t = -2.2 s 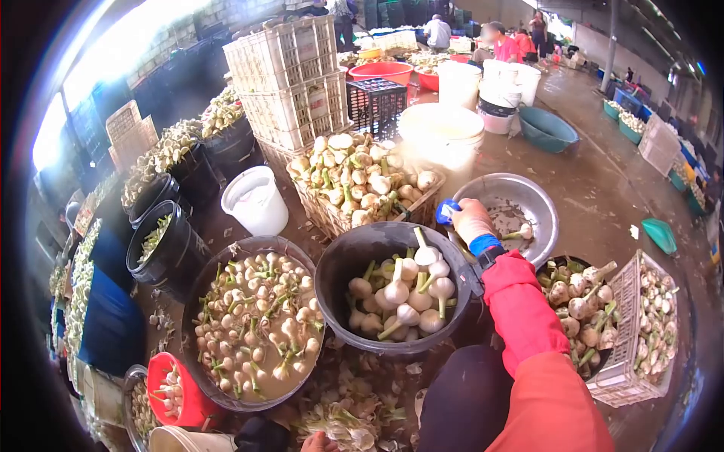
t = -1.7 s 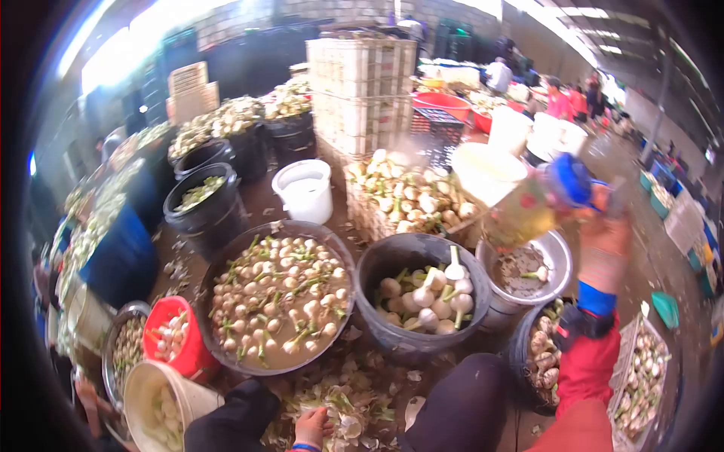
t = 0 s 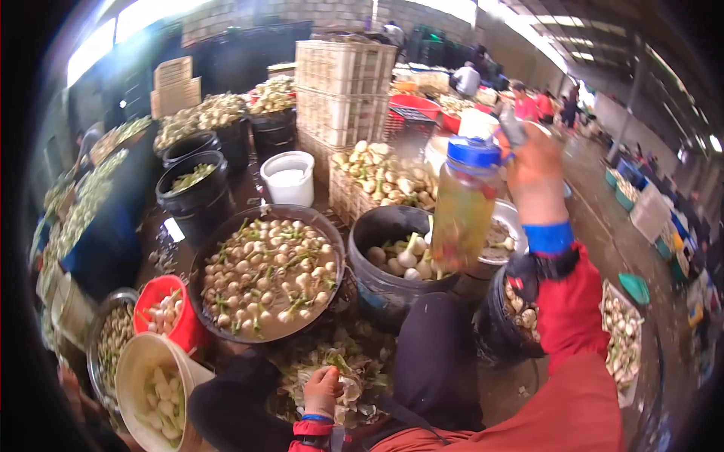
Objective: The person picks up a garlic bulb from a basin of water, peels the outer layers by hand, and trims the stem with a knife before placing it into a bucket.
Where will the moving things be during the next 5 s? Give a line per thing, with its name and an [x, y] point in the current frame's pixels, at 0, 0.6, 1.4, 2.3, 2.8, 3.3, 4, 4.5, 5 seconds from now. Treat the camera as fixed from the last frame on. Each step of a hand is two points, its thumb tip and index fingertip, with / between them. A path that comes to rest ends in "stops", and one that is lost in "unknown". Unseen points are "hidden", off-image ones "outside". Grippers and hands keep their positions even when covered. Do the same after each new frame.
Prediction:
clear tea bottle with blue lid: [465, 206] [481, 224] [471, 218] stops
small knife: [511, 128] [494, 203] [479, 185] [340, 332] [329, 348] [333, 357] [333, 347] [332, 347] [343, 336]
garlic bulb with green stem: hidden hidden hidden [314, 283] [316, 356] [324, 361] [319, 358] [326, 354] [316, 352]
left hand: [333, 370]/[335, 369] [333, 367]/[336, 374] [338, 366]/[340, 370] [305, 294]/[301, 289] [334, 365]/[307, 343] [337, 369]/[313, 344] [290, 348]/[327, 351] [345, 363]/[302, 340] [300, 352]/[306, 349]
right hand: [507, 138]/[502, 135] [494, 209]/[495, 214] [481, 191]/[476, 179] [347, 336]/[340, 317] [327, 344]/[319, 338] [330, 353]/[322, 337] [331, 351]/[321, 342] [328, 345]/[321, 341] [342, 338]/[333, 325]

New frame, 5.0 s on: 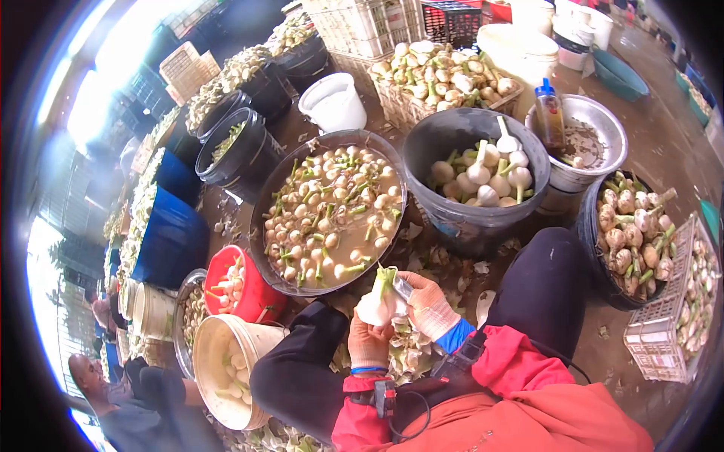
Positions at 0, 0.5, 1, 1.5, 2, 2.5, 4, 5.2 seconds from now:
small knife: [403, 288] [386, 309] [442, 258] [385, 323] [383, 315] [397, 302] [384, 315] [395, 299]
garlic bulb with green stem: [377, 305] [365, 314] [369, 330] [372, 326] [368, 322] [371, 316] hidden hidden
left hand: [356, 310]/[366, 301] [391, 332]/[336, 305] [334, 323]/[359, 305] [378, 313]/[372, 301] [342, 318]/[355, 306] [349, 313]/[358, 302] [355, 275]/[353, 266] [341, 307]/[372, 299]
right hand: [401, 290]/[390, 276] [379, 314]/[374, 304] [432, 261]/[429, 251] [389, 321]/[375, 304] [384, 312]/[380, 298] [398, 306]/[386, 289] [381, 314]/[387, 317] [390, 302]/[377, 289]

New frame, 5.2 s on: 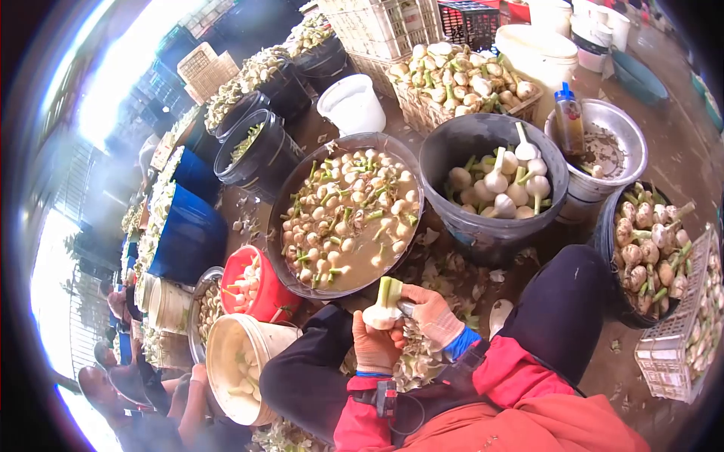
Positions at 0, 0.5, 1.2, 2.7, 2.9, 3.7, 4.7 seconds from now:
small knife: [406, 308] [408, 303] [384, 344] [402, 312] [403, 309] [410, 298] [395, 313]
garlic bulb with thick green stem: [382, 313] [386, 310] [365, 325] [388, 316] [393, 317] [477, 155] [471, 165]
left hand: [352, 313]/[384, 307] [379, 315]/[386, 299] [335, 314]/[357, 307] [388, 316]/[381, 326] [392, 318]/[384, 325] [390, 256]/[390, 247] [401, 318]/[374, 291]
right hand: [400, 312]/[389, 298] [403, 300]/[398, 291] [394, 356]/[380, 352] [401, 312]/[392, 295] [404, 310]/[397, 295] [411, 298]/[406, 284] [396, 312]/[388, 289]

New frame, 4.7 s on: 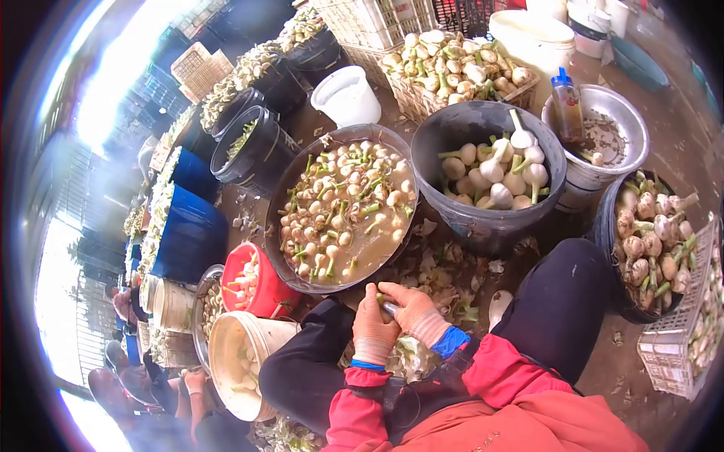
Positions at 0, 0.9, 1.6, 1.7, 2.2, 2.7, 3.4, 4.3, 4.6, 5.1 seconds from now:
small knife: [389, 307] [393, 301] [387, 315] [384, 321] [396, 315] [394, 309] [395, 302] [397, 294] [436, 259] [339, 350]
small garlic bulb with thin green stem: [381, 306] [377, 306] [374, 309] [369, 312] [369, 308] [371, 310] [373, 308] [374, 305] [341, 303] [220, 353]
left hand: [396, 313]/[368, 285] [391, 313]/[353, 289] [353, 304]/[366, 297] [350, 304]/[368, 300] [336, 299]/[359, 286] [364, 304]/[364, 292] [358, 301]/[363, 296] [354, 301]/[361, 298] [326, 307]/[337, 302] [223, 362]/[231, 334]
right hand: [390, 307]/[381, 284] [390, 299]/[385, 280] [381, 317]/[378, 305] [383, 323]/[379, 313] [390, 320]/[384, 310] [395, 308]/[392, 302] [401, 303]/[387, 283] [397, 294]/[390, 280] [427, 264]/[428, 246] [348, 353]/[318, 343]

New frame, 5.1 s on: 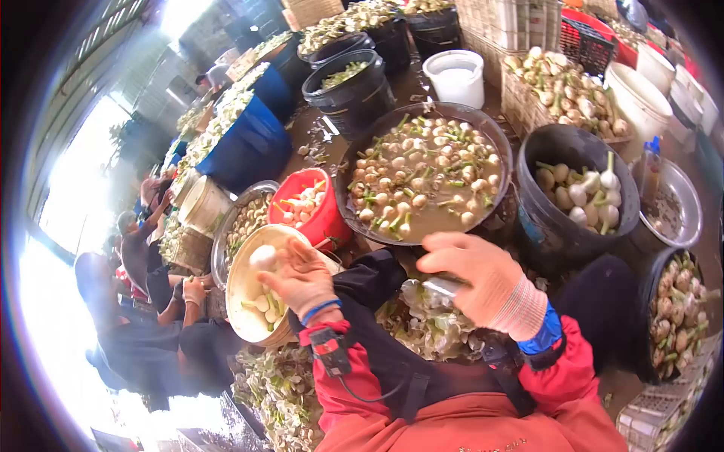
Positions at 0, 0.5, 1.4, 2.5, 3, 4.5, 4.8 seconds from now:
small knife: [442, 287] [450, 278] [457, 270] [456, 270] [455, 275] [493, 254] [451, 286]
small garlic bulb with short green stem: hidden hidden [439, 227] [444, 272] [439, 271] [407, 270] [279, 253]
left hand: [264, 269]/[285, 244] [415, 252]/[428, 252] [444, 231]/[442, 226] [439, 271]/[441, 258] [436, 268]/[432, 262] [383, 267]/[406, 262] [273, 255]/[304, 213]
right hand: [447, 294]/[427, 272] [382, 407]/[380, 390] [457, 270]/[455, 259] [460, 269]/[455, 250] [458, 276]/[452, 260] [488, 257]/[489, 237] [454, 286]/[447, 267]

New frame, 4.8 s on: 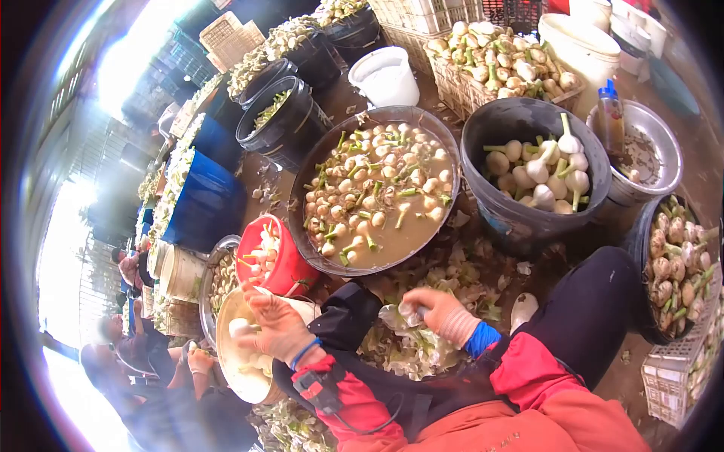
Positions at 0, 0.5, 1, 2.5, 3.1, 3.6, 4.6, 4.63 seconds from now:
small knife: [421, 310] [416, 309] [428, 277] [433, 294] [420, 302] [418, 323] [468, 267] [471, 266]
small garlic bulb with long green stem: hidden hidden [393, 253] [421, 301] [405, 301] [394, 316] [399, 308] [398, 307]
left hand: [235, 332]/[251, 284] [366, 259]/[362, 251] [406, 266]/[395, 244] [436, 313]/[402, 280] [386, 301]/[395, 284] [361, 292]/[393, 294] [385, 304]/[390, 294] [383, 304]/[389, 295]
right hand: [424, 309]/[412, 292] [418, 311]/[405, 298] [427, 278]/[425, 260] [427, 292]/[423, 281] [414, 302]/[411, 285] [426, 324]/[406, 314] [470, 271]/[470, 251] [472, 269]/[473, 249]

